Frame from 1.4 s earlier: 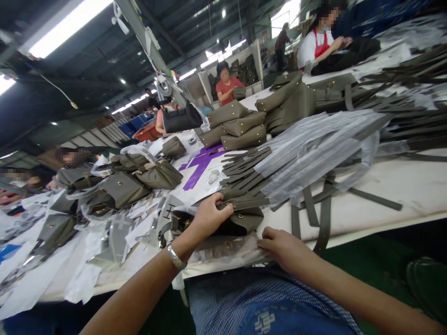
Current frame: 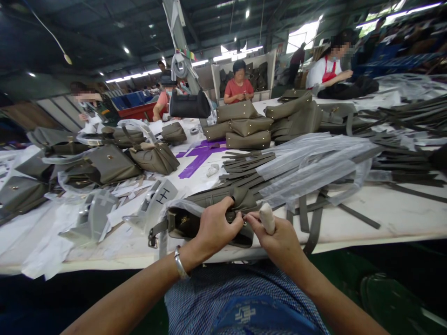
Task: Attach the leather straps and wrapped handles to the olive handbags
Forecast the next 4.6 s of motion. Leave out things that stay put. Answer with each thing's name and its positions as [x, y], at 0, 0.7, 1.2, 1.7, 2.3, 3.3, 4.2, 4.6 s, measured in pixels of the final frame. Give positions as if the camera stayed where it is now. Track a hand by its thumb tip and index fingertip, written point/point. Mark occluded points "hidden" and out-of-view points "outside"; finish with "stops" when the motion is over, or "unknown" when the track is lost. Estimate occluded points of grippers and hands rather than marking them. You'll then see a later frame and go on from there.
olive leather handbag: [208, 221] [223, 210] [216, 217] [206, 216] [198, 213] [168, 232] stops
plastic-wrapped olive handle strap: [171, 209] [157, 242] [150, 258] [139, 251] [160, 243] [129, 106] [176, 148] [164, 165]
white T-handle screwdriver: [266, 219] [261, 191] hidden hidden hidden hidden hidden [269, 210]
left hand: [239, 213]/[235, 214] [197, 183]/[201, 175] [165, 224]/[162, 206] [121, 213]/[134, 195] [126, 208]/[129, 191] [96, 160]/[104, 138] [72, 174]/[87, 157] [101, 192]/[80, 171]
right hand: [248, 219]/[249, 229] [264, 198]/[260, 190] [215, 193]/[209, 186] [132, 192]/[136, 186] [174, 201]/[173, 204] [125, 120]/[163, 137] [187, 161]/[183, 135] [140, 169]/[165, 173]

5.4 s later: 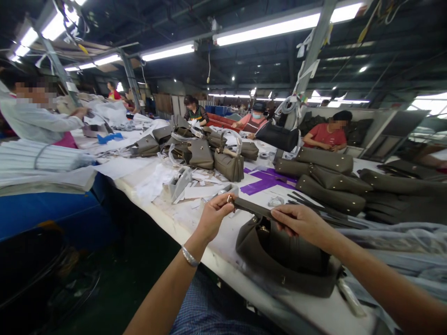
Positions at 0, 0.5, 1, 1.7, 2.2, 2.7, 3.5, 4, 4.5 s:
olive leather handbag: [288, 257] [290, 254] [296, 253] [294, 259] [296, 255] [297, 256] [291, 254] stops
plastic-wrapped olive handle strap: [279, 218] [291, 216] [317, 208] [406, 196] [385, 223] [355, 197] [351, 193] [346, 191] [353, 193]
left hand: [234, 205]/[235, 196] [253, 195]/[262, 196] [292, 212]/[293, 208] [301, 202]/[306, 199] [331, 221]/[318, 227] [325, 225]/[318, 229] [329, 221]/[338, 219] [330, 220]/[336, 219] [333, 222]/[340, 220]
right hand: [270, 214]/[278, 229] [280, 209]/[288, 226] [299, 199]/[288, 194] [292, 201]/[277, 193] outside/[421, 174] [332, 217]/[322, 212] [352, 212]/[338, 212] [352, 211]/[340, 211] [349, 218]/[341, 215]

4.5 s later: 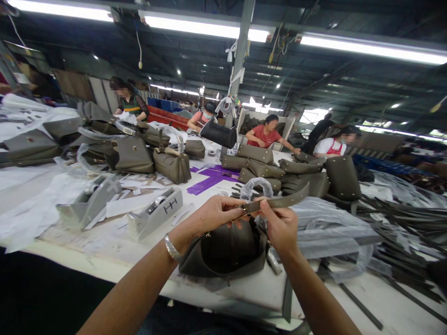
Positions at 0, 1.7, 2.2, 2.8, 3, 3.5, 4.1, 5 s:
olive leather handbag: [223, 248] [224, 252] [222, 254] [219, 253] [217, 252] [214, 254] [219, 253] [219, 255]
plastic-wrapped olive handle strap: [258, 183] [261, 215] [258, 203] [256, 189] [255, 187] [243, 194] stops
left hand: [248, 211]/[255, 207] [227, 219]/[223, 207] [218, 224]/[212, 220] [204, 218]/[204, 219] [193, 220]/[191, 226] [200, 236]/[198, 222] [205, 232]/[198, 223] [208, 238]/[202, 226]
right hand: [258, 205]/[254, 203] [237, 198]/[246, 204] [221, 221]/[217, 210] [219, 218]/[218, 210] [220, 215]/[217, 209] [199, 214]/[200, 213] [201, 221]/[211, 226] [206, 226]/[204, 224]

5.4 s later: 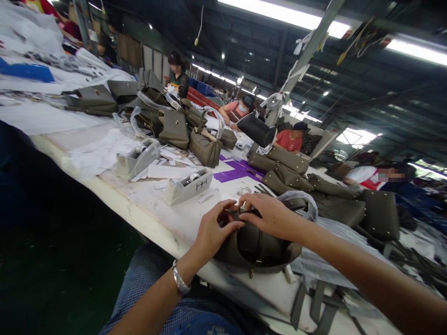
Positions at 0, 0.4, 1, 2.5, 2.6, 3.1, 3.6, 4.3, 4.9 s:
olive leather handbag: [258, 244] [257, 245] [252, 242] [270, 249] [274, 250] [284, 262] [285, 264] [298, 269] [306, 270]
plastic-wrapped olive handle strap: [300, 197] [308, 200] [311, 197] [326, 210] [331, 205] [339, 191] [350, 203] stops
left hand: [244, 224]/[237, 204] [243, 227]/[239, 214] [222, 218]/[221, 212] [274, 224]/[276, 226] [279, 227]/[278, 231] [284, 220]/[284, 221] [287, 225]/[285, 228] [296, 212]/[307, 209] [312, 229]/[308, 223]
right hand: [243, 216]/[240, 209] [247, 229]/[244, 218] [251, 223]/[249, 219] [305, 220]/[289, 233] [316, 210]/[295, 218] [337, 195]/[311, 188] [337, 206]/[310, 197] [291, 235]/[282, 216] [279, 230]/[277, 223]

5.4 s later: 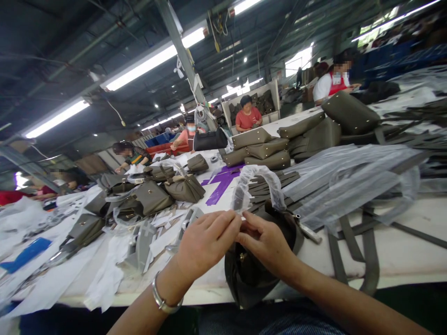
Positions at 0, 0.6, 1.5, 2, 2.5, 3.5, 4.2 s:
olive leather handbag: [261, 259] [267, 254] [264, 253] [259, 254] [260, 254] [254, 254] [249, 260]
plastic-wrapped olive handle strap: [257, 171] [264, 171] [258, 170] [254, 171] [256, 171] [250, 175] [244, 178]
left hand: [234, 230]/[240, 220] [235, 231]/[246, 218] [223, 222]/[229, 212] [227, 222]/[231, 208] [224, 221]/[228, 211] [223, 235]/[226, 227] [223, 250]/[227, 243]
right hand: [233, 237]/[231, 221] [234, 234]/[236, 229] [236, 231]/[227, 218] [236, 231]/[225, 218] [236, 233]/[227, 218] [232, 246]/[227, 253] [230, 246]/[227, 242]

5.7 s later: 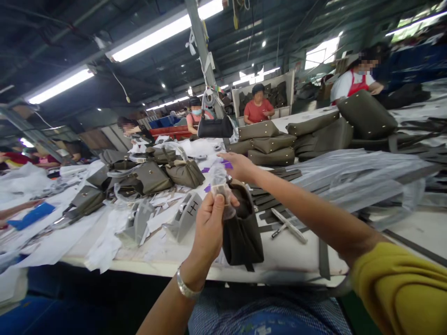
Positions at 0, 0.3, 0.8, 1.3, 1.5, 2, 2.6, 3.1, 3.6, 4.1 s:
plastic-wrapped olive handle strap: [219, 177] [218, 177] [230, 172] [228, 166] stops
white T-handle screwdriver: [288, 225] [288, 225] [288, 225] [288, 225] [288, 225] [288, 225] [288, 225] [288, 225] [288, 225] [278, 218]
left hand: [219, 194]/[229, 199] [235, 214]/[235, 202] [241, 221]/[239, 227] [246, 221]/[242, 221] [246, 218]/[243, 222] [245, 219]/[244, 219] [245, 217]/[240, 226] [244, 220]/[243, 221] [243, 218]/[242, 223] [244, 220]/[242, 225]
right hand: [224, 166]/[219, 158] [256, 229]/[259, 239] [245, 247]/[243, 243] [245, 232]/[245, 236] [244, 232]/[247, 239] [243, 232]/[249, 242] [245, 233]/[247, 240] [245, 231]/[249, 241] [244, 231]/[248, 241] [279, 222]/[281, 217]

